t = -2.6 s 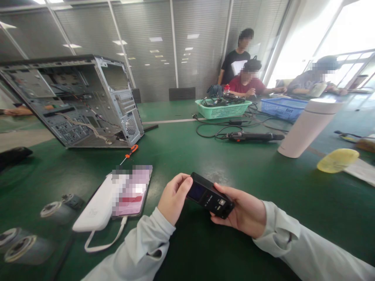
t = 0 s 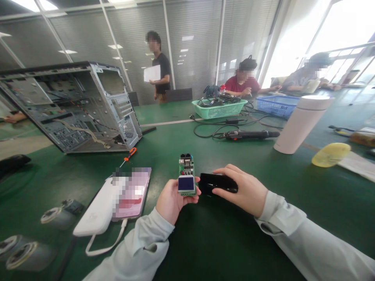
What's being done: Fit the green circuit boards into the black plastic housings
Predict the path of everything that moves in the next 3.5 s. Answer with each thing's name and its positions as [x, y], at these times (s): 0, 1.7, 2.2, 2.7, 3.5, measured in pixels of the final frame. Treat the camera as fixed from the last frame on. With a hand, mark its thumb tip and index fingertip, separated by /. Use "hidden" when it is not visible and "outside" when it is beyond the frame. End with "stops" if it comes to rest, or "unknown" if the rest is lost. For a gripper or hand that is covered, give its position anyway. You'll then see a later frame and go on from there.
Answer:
green circuit board with small screen: [186, 174] [181, 174] [183, 169] [190, 173] [206, 191]
left hand: [182, 177]/[199, 180] [176, 179]/[193, 178] [179, 175]/[188, 173] [194, 184]/[186, 174] [201, 199]/[204, 177]

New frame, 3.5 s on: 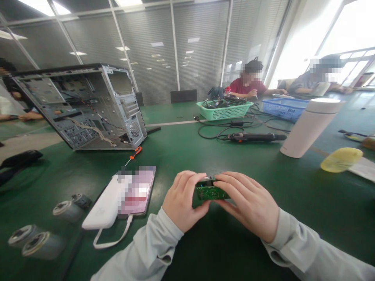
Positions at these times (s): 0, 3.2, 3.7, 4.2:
left hand: [206, 199]/[209, 177] [200, 196]/[204, 178] [200, 196]/[203, 177] [192, 185]/[199, 175]

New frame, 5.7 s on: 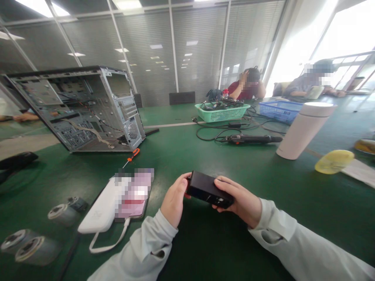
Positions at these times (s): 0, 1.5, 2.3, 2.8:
green circuit board with small screen: hidden [209, 186] [189, 174] [182, 177]
black plastic housing: [210, 190] [212, 193] [217, 183] [219, 184]
left hand: [186, 177]/[195, 175] [204, 197]/[202, 178] [183, 176]/[194, 176] [178, 180]/[193, 178]
right hand: [210, 181]/[210, 187] [211, 194]/[210, 179] [215, 189]/[214, 170] [220, 172]/[220, 186]

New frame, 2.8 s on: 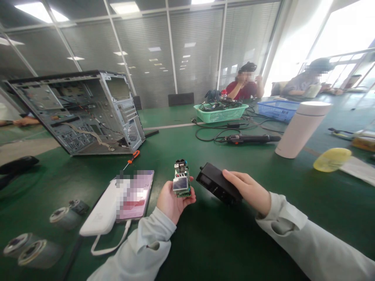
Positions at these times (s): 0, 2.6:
green circuit board with small screen: [182, 178] [199, 184]
left hand: [178, 181]/[192, 179] [204, 194]/[196, 184]
right hand: [219, 172]/[219, 186] [289, 211]/[278, 183]

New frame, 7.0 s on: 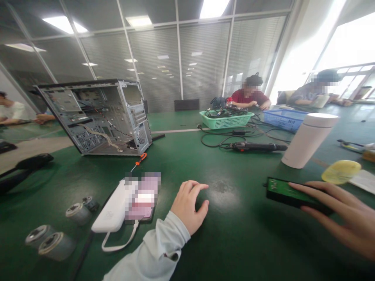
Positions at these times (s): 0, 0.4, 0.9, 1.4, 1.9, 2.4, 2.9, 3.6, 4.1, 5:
green circuit board with small screen: hidden [202, 194] [208, 191] [213, 188] [219, 184] [218, 188] [215, 189] [213, 193] [204, 185] [190, 181]
black plastic housing: hidden [205, 196] [214, 196] [216, 202] [221, 188] [219, 191] [217, 192] [221, 193] [225, 187] [228, 184]
left hand: [204, 200]/[209, 188] [186, 181]/[194, 178] [196, 184]/[197, 182] [195, 180]/[196, 194] [208, 199]/[204, 179] [205, 193]/[203, 188] [201, 190]/[201, 183] [210, 199]/[207, 184] [196, 180]/[201, 188] [187, 183]/[202, 182]

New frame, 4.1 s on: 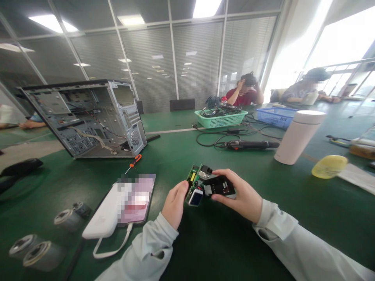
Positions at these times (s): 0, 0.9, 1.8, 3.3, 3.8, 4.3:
green circuit board with small screen: [197, 185] [184, 182] [183, 181] [193, 182] [197, 198] [203, 194]
black plastic housing: [218, 187] [221, 183] [257, 190] hidden hidden hidden
left hand: [189, 180]/[195, 188] [181, 184]/[196, 183] [178, 184]/[192, 180] [198, 192]/[190, 179] [203, 202]/[200, 189] [202, 201]/[201, 179]
right hand: [212, 194]/[213, 174] [224, 170]/[217, 190] [260, 199]/[255, 182] unknown

